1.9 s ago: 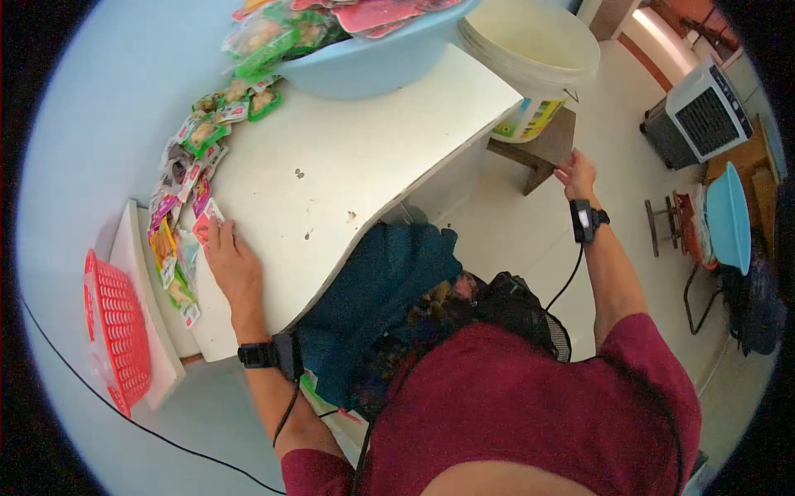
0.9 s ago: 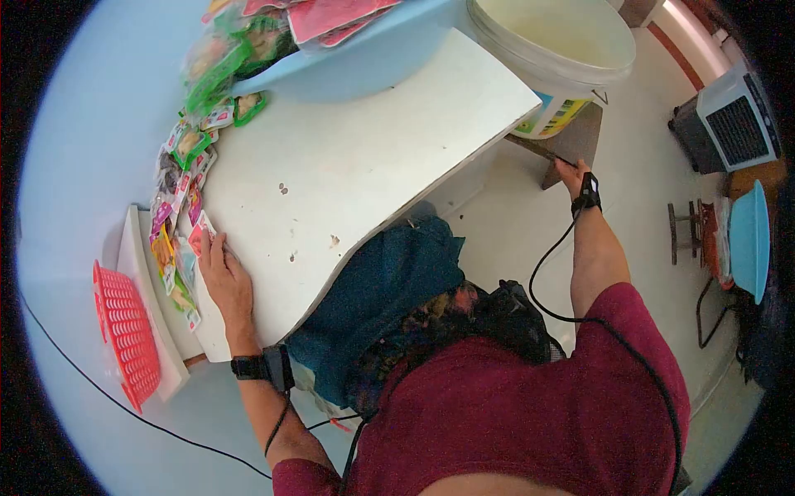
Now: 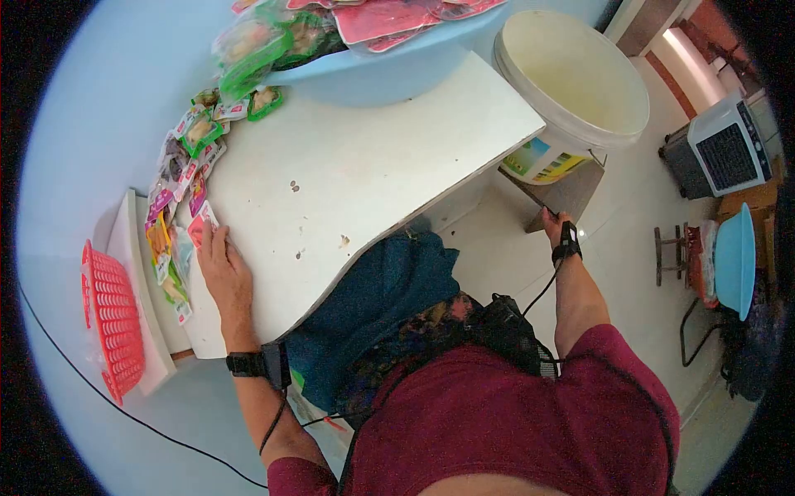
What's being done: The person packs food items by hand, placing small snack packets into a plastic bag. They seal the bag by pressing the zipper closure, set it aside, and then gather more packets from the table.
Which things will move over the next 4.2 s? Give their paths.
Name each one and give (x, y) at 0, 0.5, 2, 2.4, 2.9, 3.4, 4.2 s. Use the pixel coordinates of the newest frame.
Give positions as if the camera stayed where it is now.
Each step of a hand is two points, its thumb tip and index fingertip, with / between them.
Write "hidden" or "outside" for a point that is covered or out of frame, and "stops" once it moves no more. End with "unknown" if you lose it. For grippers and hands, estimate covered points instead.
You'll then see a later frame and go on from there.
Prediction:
small wooden stool: (565, 190) (566, 200) (567, 218) stops
white plastic bucket: (569, 97) (578, 104) (577, 115) (586, 123) (585, 122) (583, 121) (589, 126)
right hand: (551, 206)/(546, 211) (558, 223)/(555, 224) (629, 137)/(628, 144) (653, 149)/(647, 153) (581, 230)/(574, 236) (578, 239)/(572, 238) (579, 246)/(574, 246)

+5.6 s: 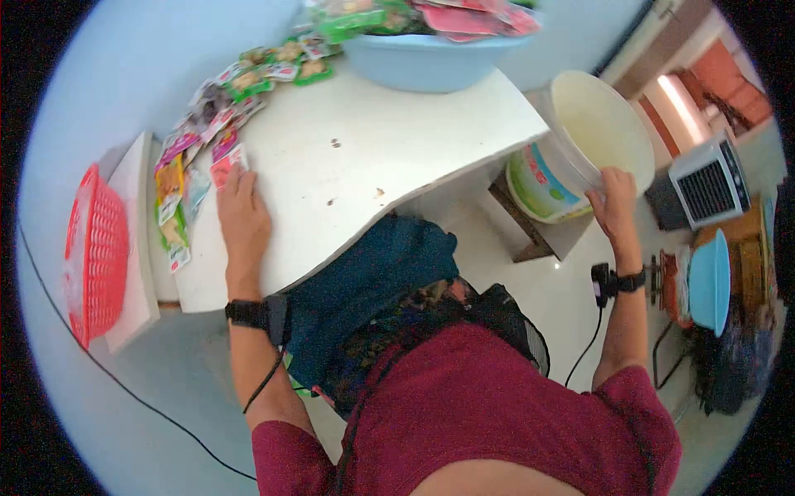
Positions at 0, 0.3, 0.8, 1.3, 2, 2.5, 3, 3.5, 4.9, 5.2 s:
red snack packet: (229, 170) (231, 172) (257, 166) (257, 210) stops
clear zip bag: hidden hidden hidden hidden (69, 262) (69, 273) (49, 319) (229, 344) (296, 351) (301, 345)
left hand: (251, 192)/(250, 173) (251, 194)/(253, 177) (287, 181)/(279, 158) (149, 172)/(134, 155) (63, 281)/(65, 283) (81, 282)/(78, 287) (63, 362)/(67, 347) (205, 391)/(208, 362) (244, 370)/(250, 358) (247, 366)/(253, 350)
right hand: (592, 194)/(600, 169) (506, 171)/(506, 136) (343, 170)/(335, 139) (347, 167)/(336, 139) (348, 166)/(339, 138) (349, 167)/(344, 139) (349, 163)/(345, 137) (275, 297)/(267, 304) (329, 313)/(327, 299) (323, 287)/(326, 287)

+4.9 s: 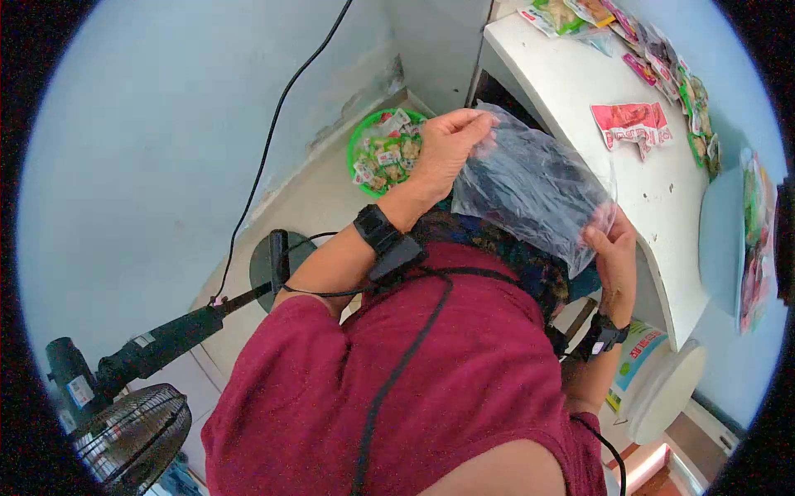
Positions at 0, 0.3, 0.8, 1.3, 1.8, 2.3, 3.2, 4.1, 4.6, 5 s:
red snack packet: (624, 126) (624, 126) (624, 126) (624, 126) (624, 126) (624, 126) (624, 126) (645, 154) (656, 181) (629, 152)
clear zip bag: (534, 186) (542, 191) (556, 174) (560, 164) (563, 151) (594, 62) (600, 67) (594, 76) (604, 96) (591, 97)
left hand: (487, 119)/(495, 124) (494, 124)/(503, 126) (497, 144)/(497, 156) (484, 107)/(486, 116) (504, 52)/(503, 60) (623, 145)/(625, 116) (598, 83)/(596, 78) (605, 111)/(605, 105) (623, 138)/(623, 129) (624, 149)/(626, 140)
right hand: (591, 223)/(594, 215) (617, 216)/(609, 215) (630, 209)/(622, 210) (624, 203)/(618, 208) (618, 199)/(614, 210) (636, 118)/(627, 126) (629, 132)/(624, 138) (669, 162)/(669, 168) (681, 199)/(679, 195) (644, 179)/(648, 167)

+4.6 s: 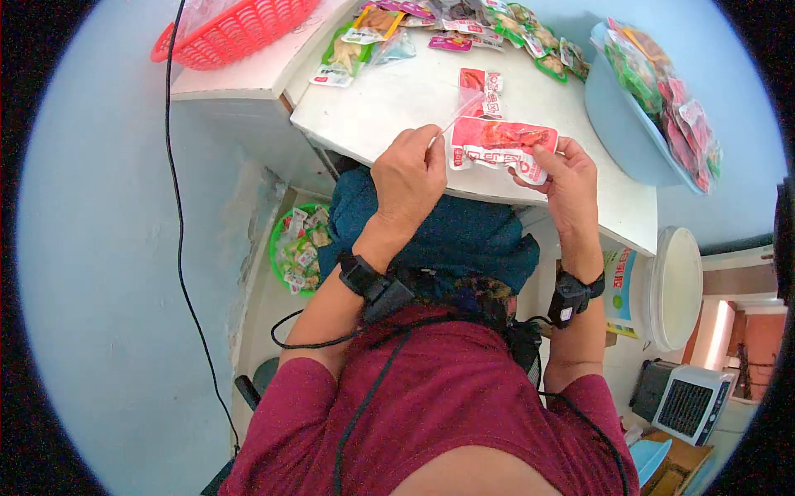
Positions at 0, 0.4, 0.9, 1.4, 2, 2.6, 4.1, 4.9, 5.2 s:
red snack packet: (502, 148) (458, 143) (427, 122) (422, 116) (421, 112) (418, 112) (464, 122) (510, 80) (489, 65)
red snack packet: (481, 95) (481, 95) (481, 95) (481, 95) (481, 95) (481, 95) (481, 95) (481, 95) (472, 81)
clear zip bag: (397, 118) (384, 130) (383, 126) (388, 120) (389, 116) (387, 118) (384, 99) (373, 96) (376, 99)
left hand: (439, 140)/(434, 131) (445, 150)/(442, 140) (449, 157)/(447, 145) (449, 161)/(448, 148) (446, 159)/(446, 146) (445, 159)/(445, 148) (413, 122)/(413, 113) (399, 127)/(399, 123) (398, 126)/(399, 120)
right hand: (538, 144)/(536, 140) (485, 158)/(488, 141) (453, 146)/(458, 128) (444, 137)/(443, 120) (442, 133)/(444, 118) (440, 136)/(438, 120) (494, 140)/(504, 124) (538, 89)/(546, 85) (474, 102)/(493, 69)

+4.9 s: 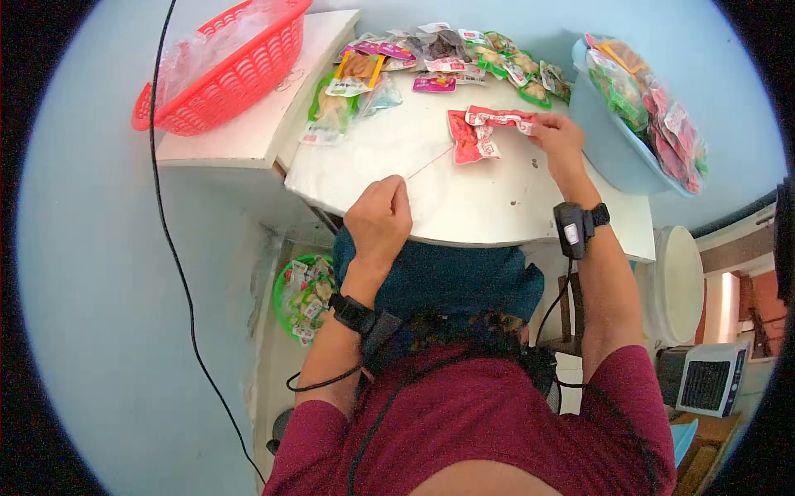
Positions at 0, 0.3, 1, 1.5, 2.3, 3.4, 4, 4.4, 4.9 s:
red snack packet: (502, 120) (482, 115) (559, 127) stops
red snack packet: (472, 138) (466, 127) (528, 124) stops
clear zip bag: (370, 155) (373, 158) (372, 166) (367, 170) (354, 167) (365, 162) (365, 162) (355, 166) (358, 171)
yellow snack packet: (356, 71) (356, 71) (356, 71) (356, 71) (353, 65) (426, 95) (448, 117) (446, 102) (446, 102)
green packet of pale snacks: (329, 109) (329, 109) (329, 109) (329, 109) (329, 109) (329, 109) (329, 109) (330, 117) (350, 130)
right hand: (528, 123)/(534, 116) (469, 147)/(483, 109) (517, 133)/(532, 114) (418, 99)/(413, 83) (339, 107)/(333, 82) (426, 127)/(430, 122) (435, 106)/(440, 103) (346, 110)/(337, 104) (365, 124)/(348, 118)

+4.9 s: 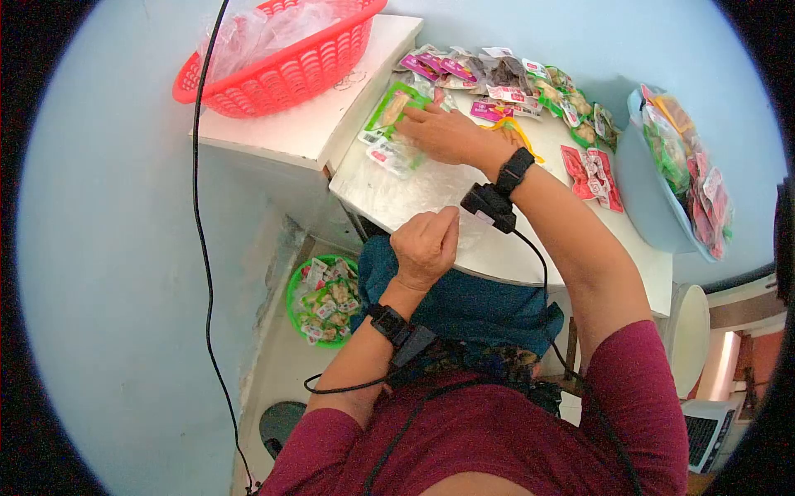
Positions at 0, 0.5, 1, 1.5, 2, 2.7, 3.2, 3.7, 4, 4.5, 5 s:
clear zip bag: (412, 191) (412, 193) (401, 193) (408, 191) (430, 192) (444, 192) (445, 172) (438, 169) (437, 171) (440, 175) (441, 178)
yellow snack packet: (515, 139) (515, 139) (515, 139) (515, 139) (524, 144) (528, 151) stops
green packet of pale snacks: (393, 112) (393, 112) (377, 126) (371, 137) (378, 139) stops
dark green snack packet: (547, 91) (547, 91) (547, 91) (547, 91) (547, 91) (547, 91) (547, 91) (543, 90) (551, 91) (573, 152) (543, 230)
left hand: (453, 217)/(453, 211) (454, 216)/(453, 210) (451, 223)/(447, 226) (451, 218)/(452, 213) (452, 216)/(453, 210) (452, 212)/(453, 208) (459, 189)/(455, 186) (463, 195)/(459, 193) stops
right hand: (422, 141)/(404, 131) (434, 136)/(423, 127) (396, 141)/(383, 116) (399, 135)/(381, 124) (492, 163)/(490, 161) (498, 185)/(489, 164) (521, 158)/(514, 156) (536, 108)/(550, 90) (553, 99)/(558, 92) (599, 169)/(590, 158) (538, 262)/(543, 247)

